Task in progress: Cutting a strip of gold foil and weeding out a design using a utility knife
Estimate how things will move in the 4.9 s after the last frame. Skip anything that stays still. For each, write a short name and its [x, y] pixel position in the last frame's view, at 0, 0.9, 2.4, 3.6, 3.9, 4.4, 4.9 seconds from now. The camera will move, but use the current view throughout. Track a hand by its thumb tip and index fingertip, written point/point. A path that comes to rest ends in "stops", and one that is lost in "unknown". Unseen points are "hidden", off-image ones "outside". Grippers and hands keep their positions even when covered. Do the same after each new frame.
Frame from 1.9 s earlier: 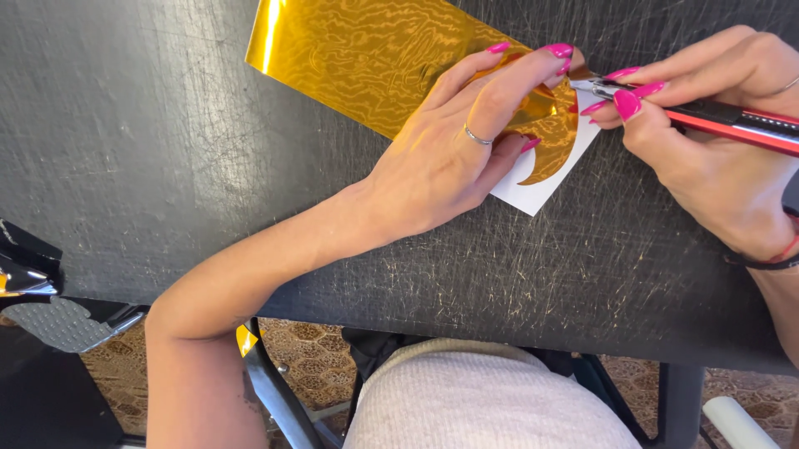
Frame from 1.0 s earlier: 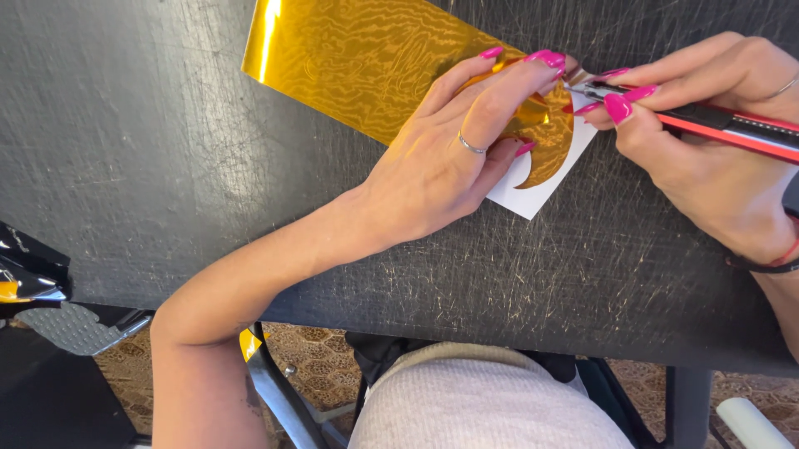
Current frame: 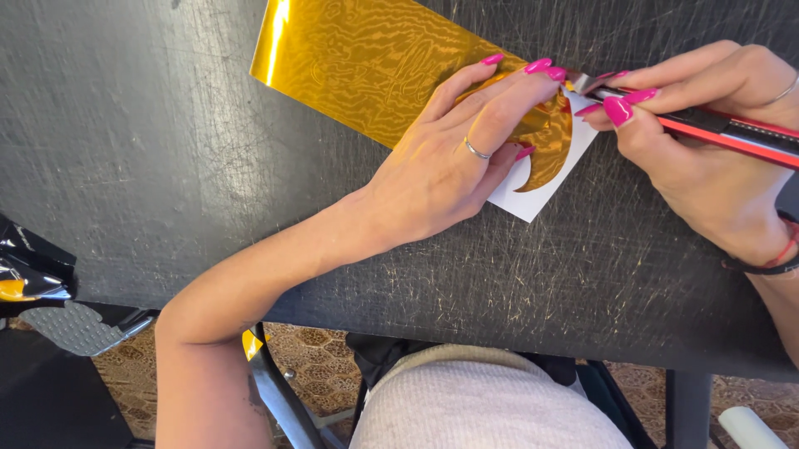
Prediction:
red and black utility knife: [702, 123] [703, 135] [699, 126] [591, 213] [587, 207] [607, 204] [588, 214]
gold foil sheet with white backing: [412, 85] [412, 85] [425, 95] [423, 90] [421, 89] [427, 94] [430, 93]
crumpled gold foil scrap: hidden hidden [462, 155] [434, 137] [427, 139] [441, 142] [440, 136]
left hand: [521, 142]/[547, 88] [525, 140]/[554, 87] [479, 167]/[498, 92] [464, 131]/[449, 103] [462, 126]/[446, 96] [471, 132]/[464, 89] [473, 128]/[464, 91]
right hand: [606, 101]/[629, 108] [598, 96]/[617, 119] [614, 95]/[635, 111] [517, 173]/[535, 178] [512, 174]/[530, 174] [509, 156]/[541, 165] [509, 173]/[526, 177]

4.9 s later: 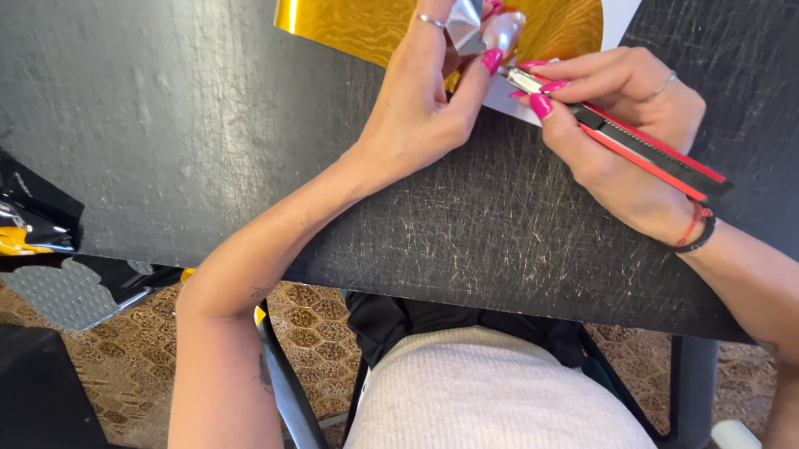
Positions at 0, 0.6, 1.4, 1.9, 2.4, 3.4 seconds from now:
red and black utility knife: [614, 132] [577, 197] [577, 129] [436, 229] [189, 348] [499, 431]
gold foil sheet with white backing: [457, 30] [454, 30] [449, 30] [319, 156] [162, 249] [334, 164]
crumpled gold foil scrap: [481, 30] [475, 35] [287, 179] [178, 262] [121, 285] [42, 317]
left hand: [503, 48]/[497, 9] [486, 47]/[486, 16] [440, 5]/[426, 18] [236, 235]/[214, 204] [85, 296]/[90, 288] [352, 238]/[324, 187]
right hand: [536, 96]/[553, 99] [497, 161]/[506, 161] [575, 69]/[541, 40] [397, 184]/[380, 162] [145, 315]/[103, 301] [461, 425]/[439, 323]

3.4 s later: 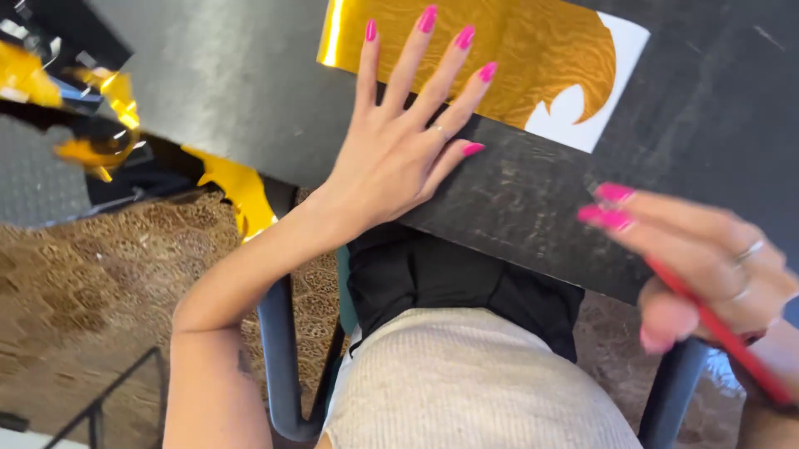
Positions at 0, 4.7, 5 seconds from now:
red and black utility knife: [712, 322] outside outside
gold foil sheet with white backing: [481, 60] hidden [736, 81]
right hand: [646, 322]/[624, 221] [779, 84]/outside [778, 85]/outside

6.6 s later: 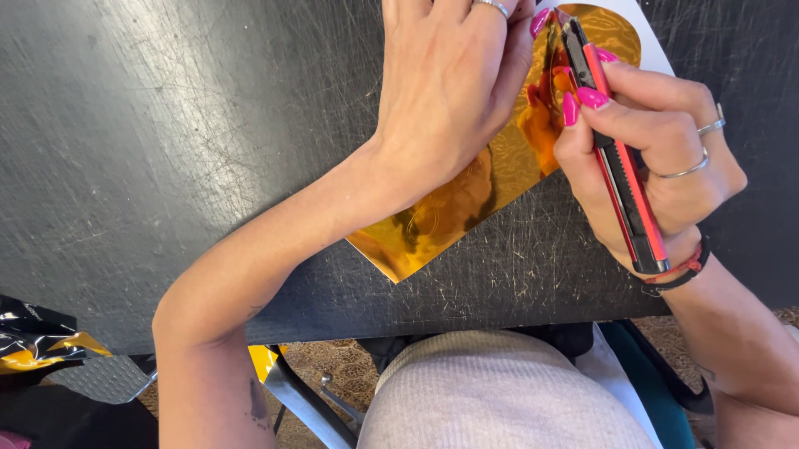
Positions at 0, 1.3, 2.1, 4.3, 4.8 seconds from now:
red and black utility knife: [611, 145] [593, 98] [599, 100] [613, 98] [610, 95]
gold foil sheet with white backing: [499, 155] [504, 151] [508, 147] [512, 129] [513, 127]
left hand: [520, 16]/[507, 25] [513, 16]/[509, 19] [521, 40]/[523, 22] unknown
right hand: [573, 100]/[593, 108] [532, 106]/[567, 105] [560, 104]/[572, 105] [555, 103]/[591, 98] [566, 106]/[587, 88]

